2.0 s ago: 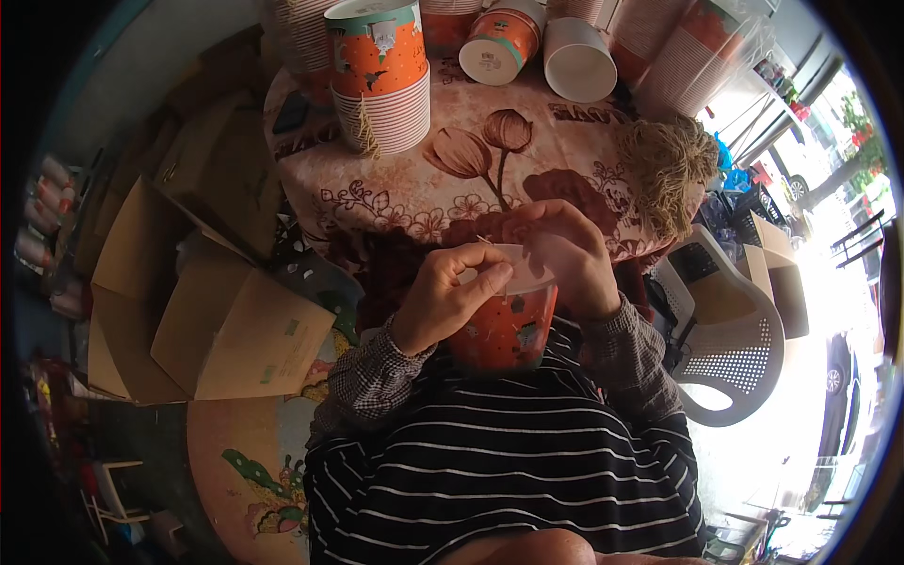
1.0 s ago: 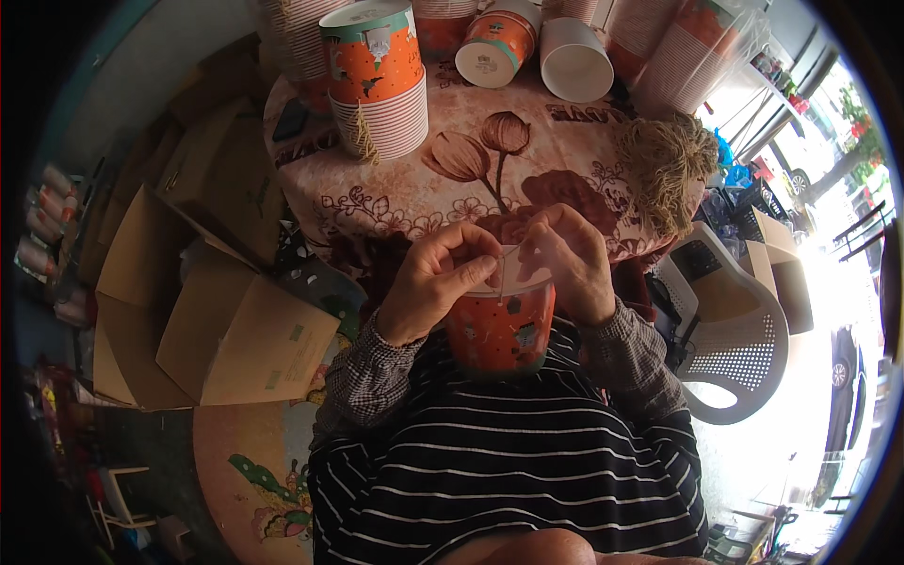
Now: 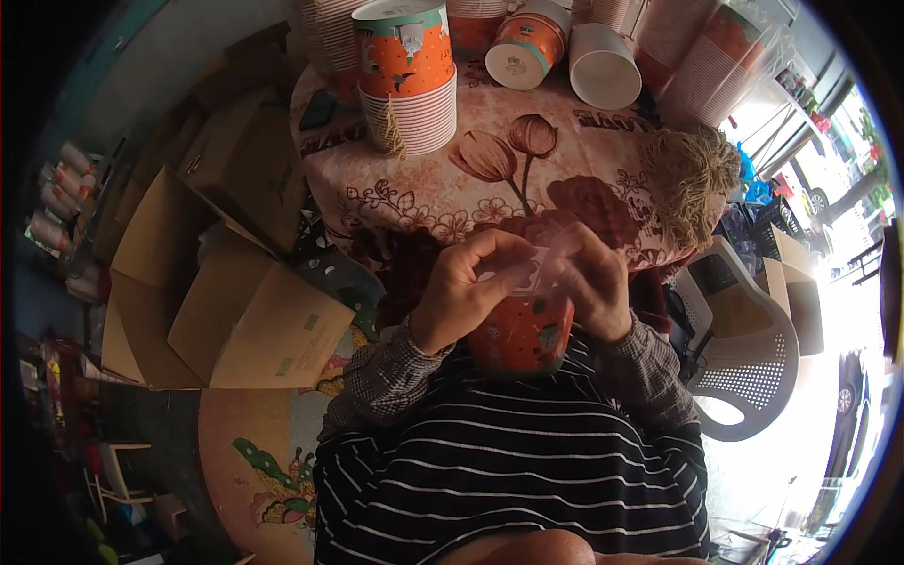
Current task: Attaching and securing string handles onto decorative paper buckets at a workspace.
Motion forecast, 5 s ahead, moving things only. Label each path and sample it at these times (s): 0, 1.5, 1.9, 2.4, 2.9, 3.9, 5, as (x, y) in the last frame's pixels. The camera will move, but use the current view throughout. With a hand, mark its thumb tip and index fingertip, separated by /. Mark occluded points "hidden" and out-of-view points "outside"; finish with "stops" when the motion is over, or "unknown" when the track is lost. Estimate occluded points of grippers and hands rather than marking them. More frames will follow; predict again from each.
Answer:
left hand: (527, 270)/(532, 251) (528, 262)/(536, 263) (527, 268)/(533, 267) (526, 270)/(528, 268) (522, 270)/(519, 262) (518, 265)/(527, 270) (517, 250)/(523, 253)
right hand: (551, 265)/(553, 263) (546, 271)/(544, 260) (542, 280)/(545, 274) (539, 282)/(546, 269) (540, 286)/(549, 277) (537, 278)/(540, 268) (552, 271)/(549, 262)

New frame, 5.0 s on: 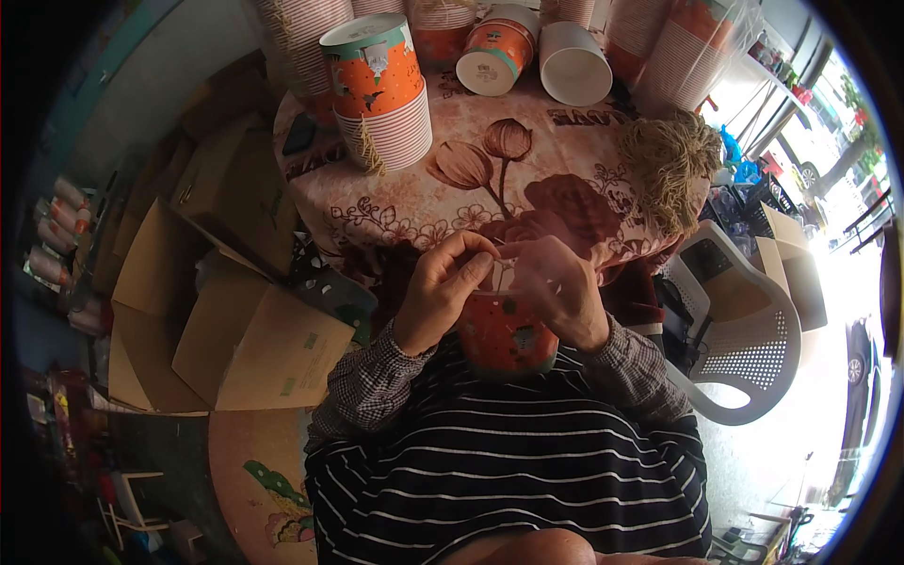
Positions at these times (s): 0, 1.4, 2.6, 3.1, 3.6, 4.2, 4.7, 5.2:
left hand: (491, 254)/(498, 255) (507, 276)/(499, 279) (484, 282)/(478, 279) (490, 281)/(488, 276) (478, 287)/(481, 279) (491, 296)/(490, 279) (498, 294)/(499, 283) (499, 291)/(508, 274)
right hand: (527, 271)/(523, 261) (535, 256)/(538, 252) (576, 235)/(581, 227) (519, 316)/(509, 286) (508, 287)/(499, 272) (507, 293)/(503, 282) (517, 292)/(511, 280) (535, 260)/(523, 251)

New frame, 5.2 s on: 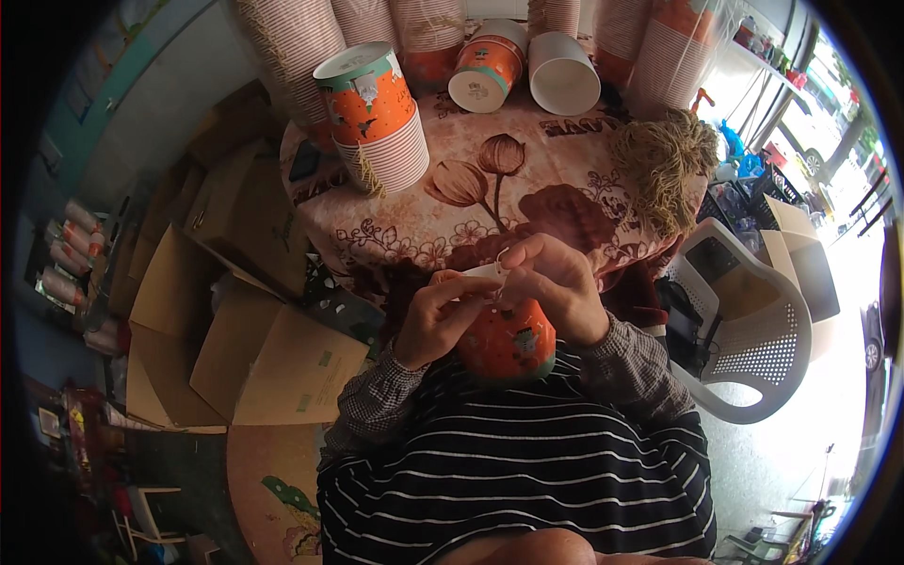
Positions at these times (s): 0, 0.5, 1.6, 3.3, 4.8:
orange Halloween paper bucket with string handle: (506, 333) (514, 336) (509, 334) (442, 182) (356, 97)
left hand: (490, 302)/(498, 285) (500, 305)/(496, 288) (497, 307)/(491, 303) (363, 232)/(360, 205) (482, 293)/(489, 289)
right hand: (519, 271)/(507, 263) (512, 290)/(506, 279) (525, 263)/(518, 255) (521, 209)/(509, 200) (389, 31)/(385, 34)

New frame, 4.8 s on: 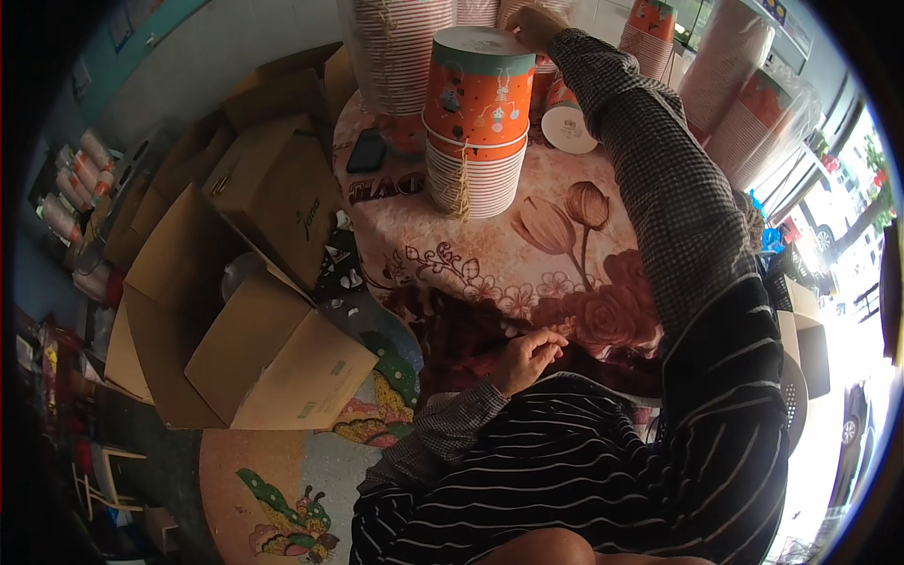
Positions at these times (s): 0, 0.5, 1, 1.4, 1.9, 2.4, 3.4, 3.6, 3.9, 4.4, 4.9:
orange trick-or-treat paper bucket with string handle: (571, 117) (571, 117) (571, 117) (571, 117) (571, 117) (574, 127) (582, 178) (588, 182) (585, 158) (581, 174) (580, 173)
left hand: (565, 346)/(572, 343) (566, 348)/(573, 345) (559, 347)/(565, 345) (568, 309)/(575, 308) (575, 202)/(575, 196) (573, 126)/(553, 115) (642, 168)/(643, 153) (646, 182)/(648, 166) (644, 188)/(652, 183) (645, 196)/(653, 190) (626, 179)/(629, 171)
right hand: (531, 28)/(523, 28) (528, 37)/(520, 34) (538, 24)/(536, 34) (679, 162)/(676, 167) (614, 157)/(620, 153) (617, 154)/(629, 143) (650, 200)/(644, 194) (665, 191)/(658, 183) (677, 188)/(663, 181) (675, 186)/(667, 190) (677, 190)/(672, 191)

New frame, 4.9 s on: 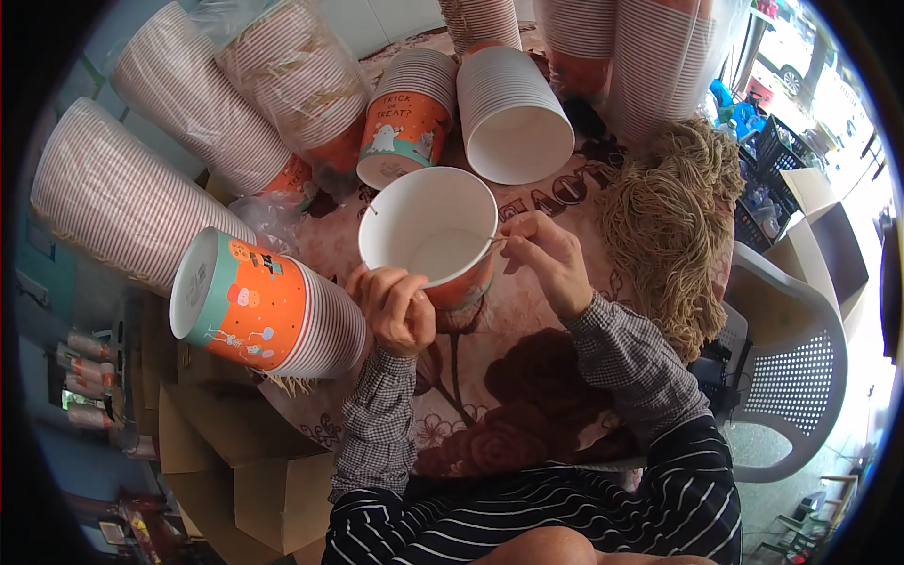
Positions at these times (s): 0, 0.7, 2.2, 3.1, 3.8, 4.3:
orange trick-or-treat paper bucket with string handle: (431, 237) (426, 233) (450, 234) (452, 232) (451, 234) (502, 260)
left hand: (422, 292)/(422, 276) (486, 267)/(489, 251) (480, 277)/(483, 273) (484, 283)/(482, 285) (479, 286)/(475, 286) (403, 305)/(406, 288)
right hand: (514, 241)/(509, 243) (504, 268)/(504, 260) (511, 269)/(512, 260) (513, 277)/(509, 270) (504, 284)/(495, 276) (582, 213)/(571, 220)

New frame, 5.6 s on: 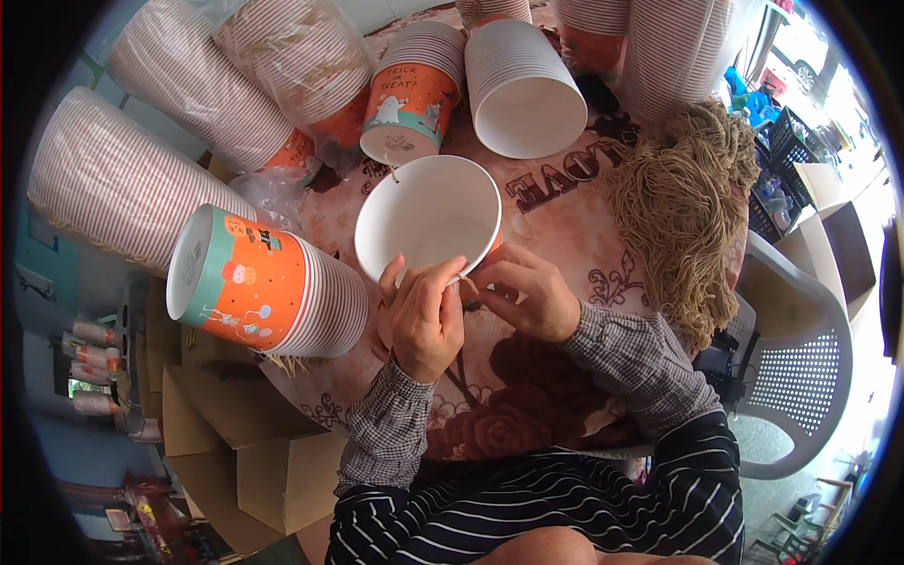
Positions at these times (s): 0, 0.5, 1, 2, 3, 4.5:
orange trick-or-treat paper bucket with string handle: (429, 226) (430, 226) (430, 227) (431, 229) (442, 230) (401, 365)
left hand: (450, 279)/(458, 257) (451, 280)/(459, 257) (451, 283)/(462, 266) (470, 287)/(469, 280) (473, 294)/(468, 289) (366, 451)/(350, 435)
right hand: (484, 296)/(483, 281) (484, 291)/(483, 273) (484, 292)/(487, 275) (486, 297)/(484, 285) (505, 316)/(504, 307) (488, 410)/(491, 383)

